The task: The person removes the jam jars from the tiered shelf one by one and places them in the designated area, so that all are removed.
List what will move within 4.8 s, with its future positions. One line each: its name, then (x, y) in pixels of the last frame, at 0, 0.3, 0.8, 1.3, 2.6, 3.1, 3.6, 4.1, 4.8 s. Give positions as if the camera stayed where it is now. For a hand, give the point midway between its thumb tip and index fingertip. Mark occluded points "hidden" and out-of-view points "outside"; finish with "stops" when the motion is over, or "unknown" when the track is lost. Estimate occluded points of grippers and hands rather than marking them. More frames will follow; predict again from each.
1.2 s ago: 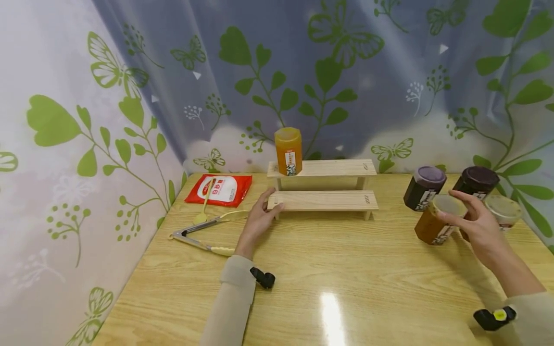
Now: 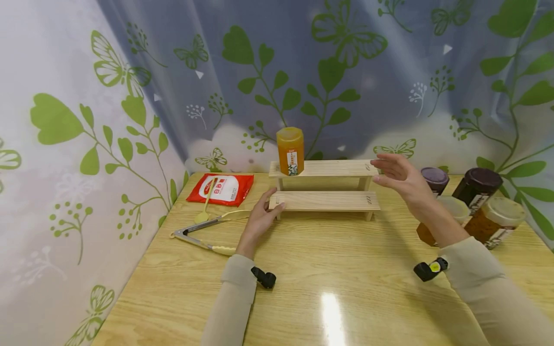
bright orange jam jar with yellow lid: (291, 151) (291, 151) (291, 151) (291, 151) (296, 154) (307, 158) (323, 165) (346, 171) (396, 194)
right hand: (370, 166) (350, 166) (324, 163) (303, 158) (293, 155) (303, 160) (318, 164) (339, 172) (385, 190)

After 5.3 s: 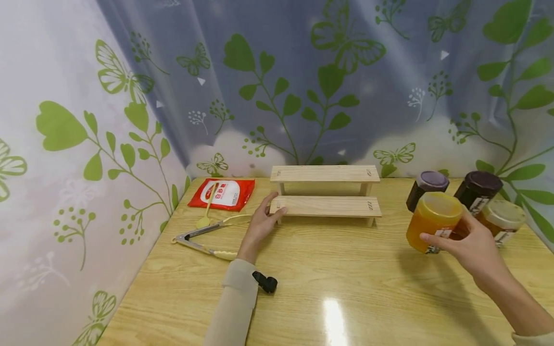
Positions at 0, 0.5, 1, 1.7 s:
bright orange jam jar with yellow lid: (434, 222) (467, 242) (485, 257) (485, 254)
right hand: (421, 216) (451, 234) (468, 242) (470, 246)

